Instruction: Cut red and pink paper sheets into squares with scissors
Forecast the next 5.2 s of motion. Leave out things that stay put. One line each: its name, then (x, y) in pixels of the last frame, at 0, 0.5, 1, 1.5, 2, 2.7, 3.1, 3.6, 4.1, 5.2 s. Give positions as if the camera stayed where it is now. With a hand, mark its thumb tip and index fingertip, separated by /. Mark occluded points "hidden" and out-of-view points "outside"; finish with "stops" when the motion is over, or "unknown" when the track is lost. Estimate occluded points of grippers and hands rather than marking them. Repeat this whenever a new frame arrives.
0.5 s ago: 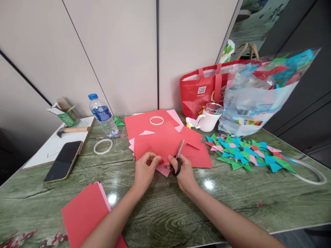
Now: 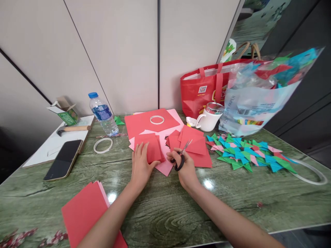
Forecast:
black-handled scissors: (181, 156) (180, 159) (183, 156) (178, 159) (160, 176) stops
red paper sheet: (148, 147) (157, 148) (155, 146) (152, 142) (141, 141) (149, 145) stops
left hand: (157, 160)/(149, 144) (152, 160)/(158, 159) (152, 152)/(144, 142) (156, 154)/(155, 150) (147, 149)/(143, 140) (154, 154)/(153, 152) (155, 155)/(154, 154) (154, 157)/(153, 156) stops
right hand: (174, 151)/(175, 150) (181, 148)/(172, 150) (177, 150)/(178, 149) (167, 159)/(170, 151) (151, 188)/(151, 178) (152, 184)/(153, 175) (152, 188)/(156, 176) (151, 188)/(156, 176) (151, 189)/(156, 177) (151, 186)/(155, 176)

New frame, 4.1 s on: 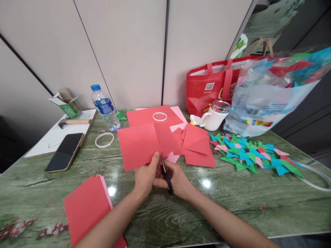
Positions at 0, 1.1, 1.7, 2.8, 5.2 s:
left hand: (157, 153)/(156, 154) (156, 154)/(157, 154) (157, 152)/(156, 150) (152, 151)/(147, 149) unknown
right hand: (152, 186)/(158, 174) (153, 183)/(156, 173) (152, 182)/(156, 174) (151, 182)/(154, 172) (153, 178)/(159, 174)

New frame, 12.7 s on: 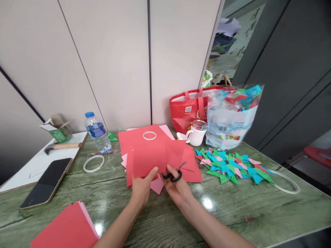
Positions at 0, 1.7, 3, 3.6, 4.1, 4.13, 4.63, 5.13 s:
black-handled scissors: (175, 173) (157, 188) stops
red paper sheet: (156, 157) (145, 159) stops
left hand: (156, 168)/(152, 163) (146, 166)/(145, 167) (146, 167)/(141, 164) (146, 167)/(144, 164) (147, 167)/(149, 169) (147, 167)/(149, 169) (148, 168)/(145, 165) (147, 168)/(145, 165)
right hand: (168, 166)/(171, 168) (147, 198)/(149, 188) (147, 198)/(148, 187) (147, 196)/(149, 188) stops

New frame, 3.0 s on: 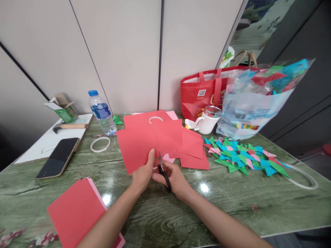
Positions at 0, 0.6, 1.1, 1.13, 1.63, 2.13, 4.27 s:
left hand: (152, 150)/(146, 147) (151, 150)/(149, 148) (152, 150)/(154, 152) (152, 150)/(155, 152) (153, 151)/(150, 149) (153, 151)/(150, 149) unknown

